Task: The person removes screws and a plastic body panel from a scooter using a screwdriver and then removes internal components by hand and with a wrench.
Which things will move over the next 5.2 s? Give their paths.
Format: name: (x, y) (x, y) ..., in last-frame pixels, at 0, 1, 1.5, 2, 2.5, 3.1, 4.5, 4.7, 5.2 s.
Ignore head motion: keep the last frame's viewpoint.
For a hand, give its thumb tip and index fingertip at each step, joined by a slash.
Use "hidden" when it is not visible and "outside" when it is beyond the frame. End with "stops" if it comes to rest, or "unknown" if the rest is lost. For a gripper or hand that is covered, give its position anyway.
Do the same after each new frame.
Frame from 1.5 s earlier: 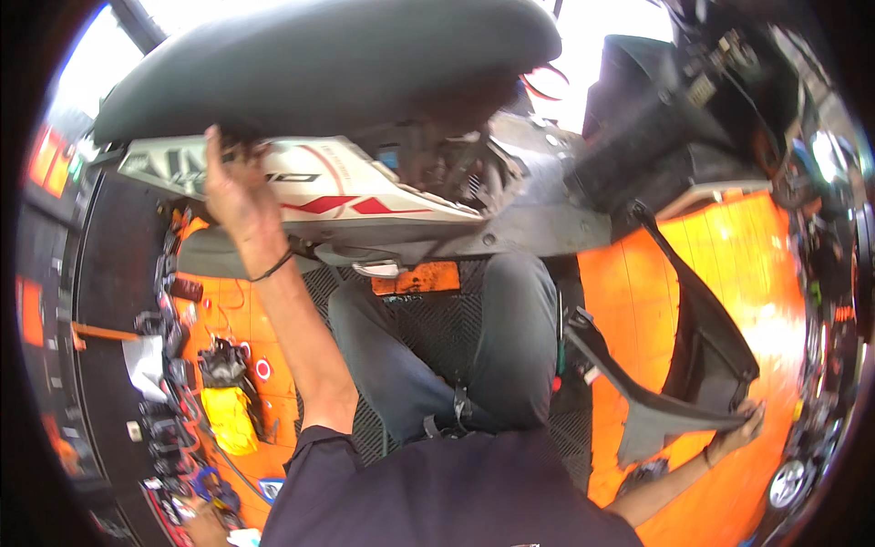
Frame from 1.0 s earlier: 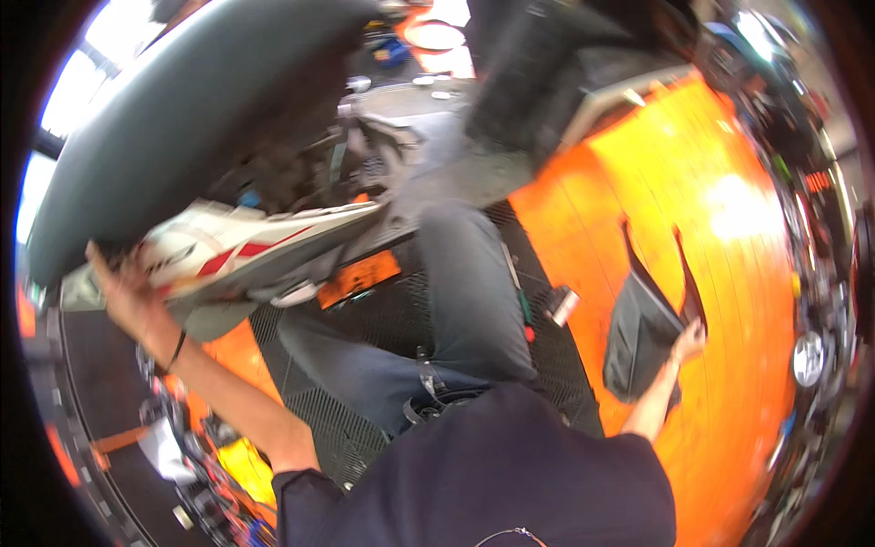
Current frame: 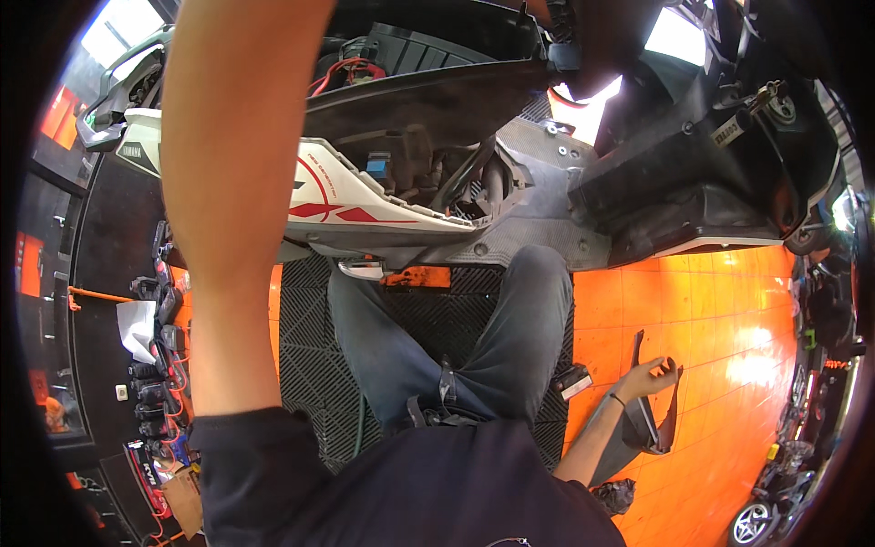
black scooter seat: (602, 27) (659, 41) (626, 63) stops
left hand: outside (341, 7)/outside (204, 122)/(200, 99) (174, 138)/(159, 124) (170, 150)/(142, 127) (178, 156)/(140, 138) (194, 122)/(157, 123) stops
right hand: (667, 358)/(670, 361) (510, 264)/(520, 251) (362, 223)/(380, 183) (364, 230)/(375, 206) (359, 254)/(368, 231) (370, 271)/(366, 254) (374, 228)/(383, 198) (385, 200)/(385, 204) (369, 205)/(387, 220)

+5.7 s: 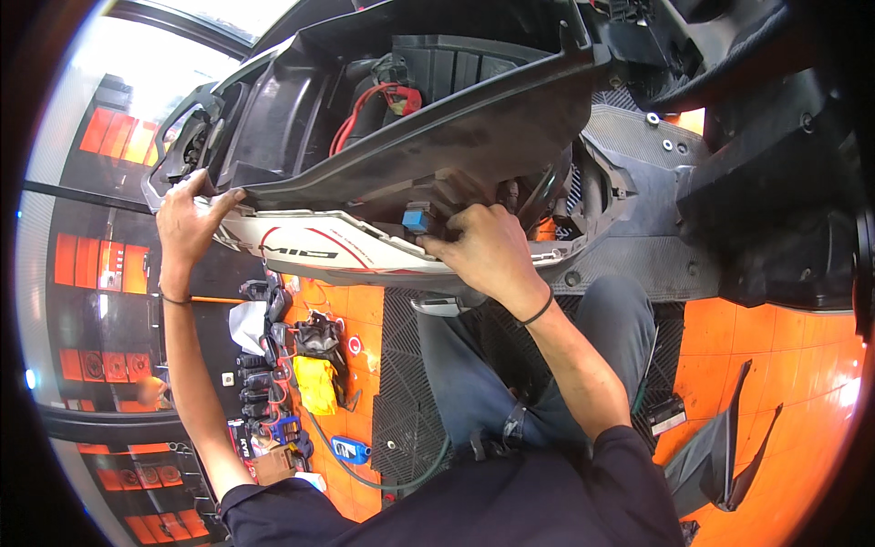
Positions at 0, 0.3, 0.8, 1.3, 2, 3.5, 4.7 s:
small blue relay: (416, 219) (415, 219) (413, 218) (412, 218) (418, 218) (409, 225) (462, 239)
left hand: (239, 190)/(206, 194) (241, 192)/(207, 198) (242, 192)/(211, 197) (245, 191)/(212, 193) (252, 191)/(213, 197) (242, 180)/(212, 183) (257, 180)/(214, 159)
right hand: (431, 239)/(461, 241) (429, 243)/(444, 236) (428, 241)/(438, 225) (431, 240)/(439, 222) (438, 238)/(446, 216) (385, 215)/(417, 216) (472, 232)/(482, 214)

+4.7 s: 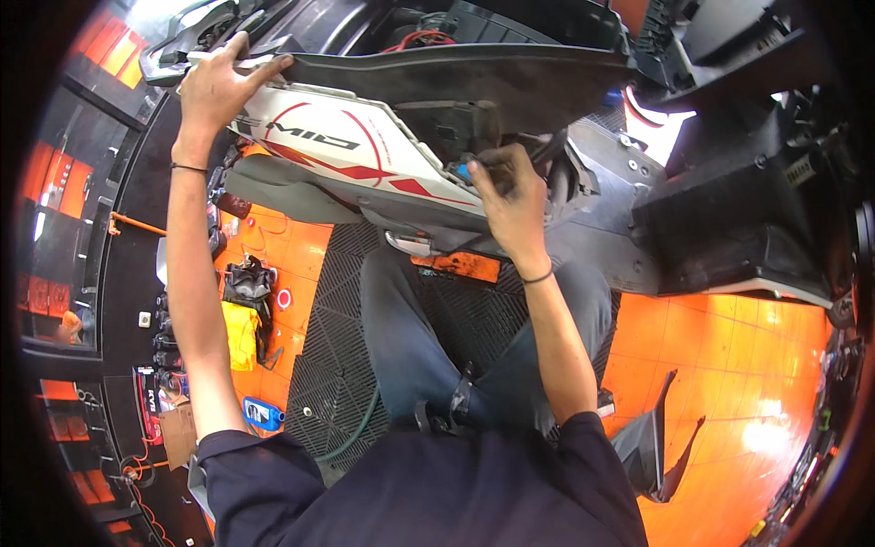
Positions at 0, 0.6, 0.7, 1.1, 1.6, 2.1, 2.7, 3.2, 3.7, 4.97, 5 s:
small blue relay: (466, 171) (467, 187) (482, 181) (482, 181) hidden hidden hidden hidden hidden hidden hidden
left hand: (287, 64)/(244, 37) (264, 74)/(226, 67) (282, 81)/(240, 63) (292, 103)/(271, 82) (186, 74)/(165, 83) (175, 102)/(169, 126) (168, 105)/(156, 130) (170, 98)/(157, 123) stops
right hand: (474, 169)/(485, 158) (472, 204)/(480, 166) (478, 204)/(489, 170) (516, 288)/(537, 238) (623, 385)/(639, 371) (562, 166)/(624, 205) (460, 14)/(482, 29) outside (316, 0)/outside stops

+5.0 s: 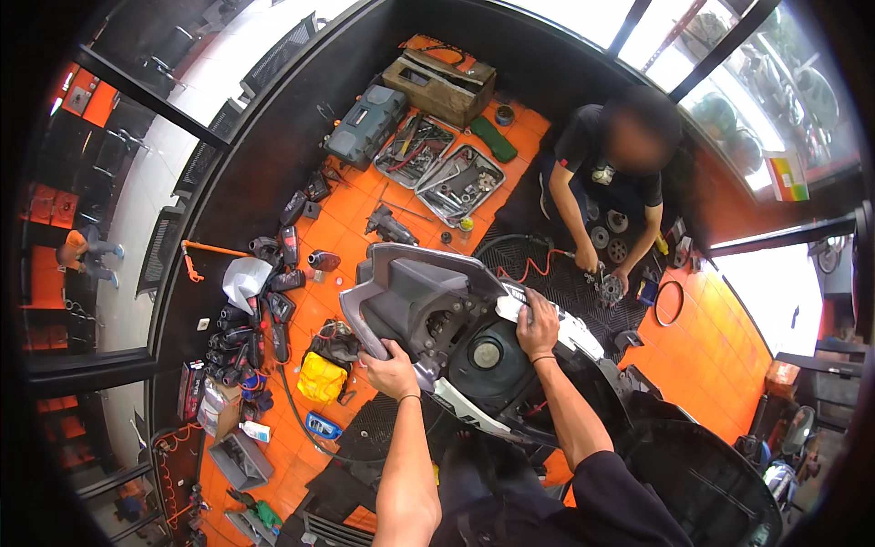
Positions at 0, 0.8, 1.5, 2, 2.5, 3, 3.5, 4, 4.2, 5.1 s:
metal T-handle wrench: hidden hidden hidden hidden hidden hidden hidden (502, 198) (512, 239) (586, 515)
left hand: (385, 339)/(368, 349) (383, 341)/(367, 352) (384, 339)/(369, 350) (384, 339)/(369, 350) (385, 339)/(368, 350) (384, 339)/(372, 350) (383, 338)/(373, 352) (385, 338)/(372, 350) (381, 339)/(368, 351) (448, 384)/(441, 368)
right hand: (525, 308)/(531, 291) (525, 308)/(531, 291) (526, 308)/(532, 290) (526, 308)/(532, 290) (527, 307)/(532, 290) (527, 307)/(532, 290) (526, 306)/(532, 290) (526, 279)/(561, 254) (513, 257)/(533, 222) (602, 526)/(595, 515)

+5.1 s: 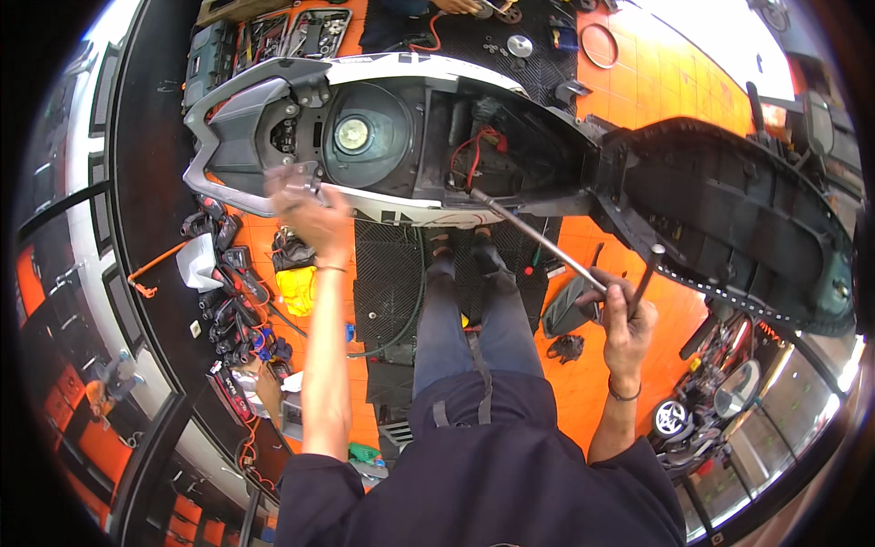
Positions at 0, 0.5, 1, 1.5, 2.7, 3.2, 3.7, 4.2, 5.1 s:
metal T-handle wrench: (574, 267) (535, 262) (544, 204) (527, 248) (516, 223) (532, 210) (511, 175) (520, 193) (548, 218)
left hand: (328, 189)/(304, 175) (413, 226)/(406, 206) (414, 226)/(407, 203) (413, 228)/(405, 201) (516, 246)/(535, 212) (548, 229)/(514, 215) (522, 195)/(491, 204) (498, 218)/(523, 226) (501, 198)/(501, 200)
right hand: (613, 281)/(597, 269) (549, 263)/(542, 257) (537, 204)/(535, 221) (536, 239)/(521, 247) (499, 238)/(516, 240) (548, 206)/(555, 197) (539, 184)/(522, 175) (510, 176)/(520, 184) (561, 219)/(574, 203)

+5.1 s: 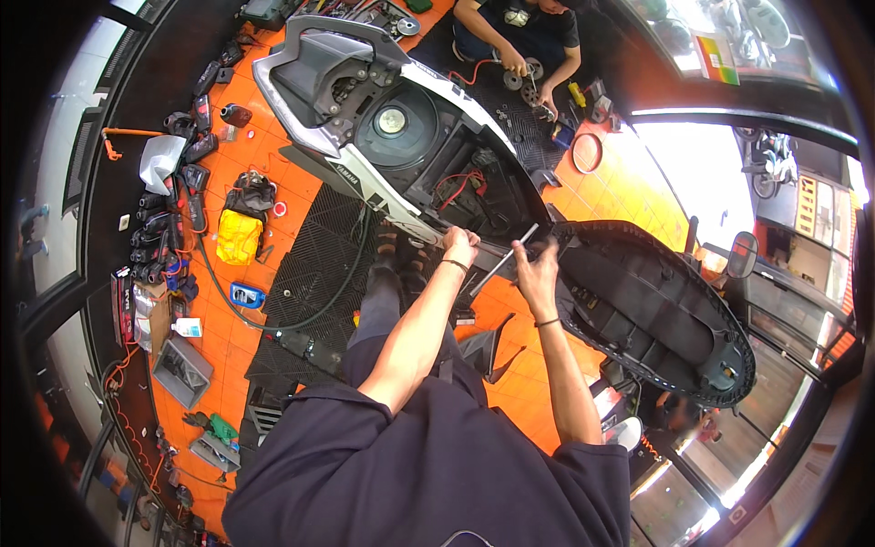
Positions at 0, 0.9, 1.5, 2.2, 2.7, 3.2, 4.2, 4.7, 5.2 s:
metal T-handle wrench: (495, 254) (489, 252) (489, 247) (495, 246) (491, 252) (476, 246) (464, 247) (471, 243) (475, 239)
left hand: (457, 229)/(458, 230) (450, 228)/(451, 231) (447, 221)/(449, 232) (446, 222)/(451, 232) (440, 224)/(448, 232) (437, 228)/(426, 229) (415, 233)/(411, 226) (419, 242)/(416, 227) (429, 241)/(419, 230)
right hand: (512, 252)/(523, 245) (510, 248)/(515, 262) (498, 268)/(477, 251) (519, 246)/(519, 237) (510, 248)/(530, 257) (495, 255)/(497, 247) (504, 244)/(525, 241) (488, 247)/(490, 235) (488, 242)/(483, 240)

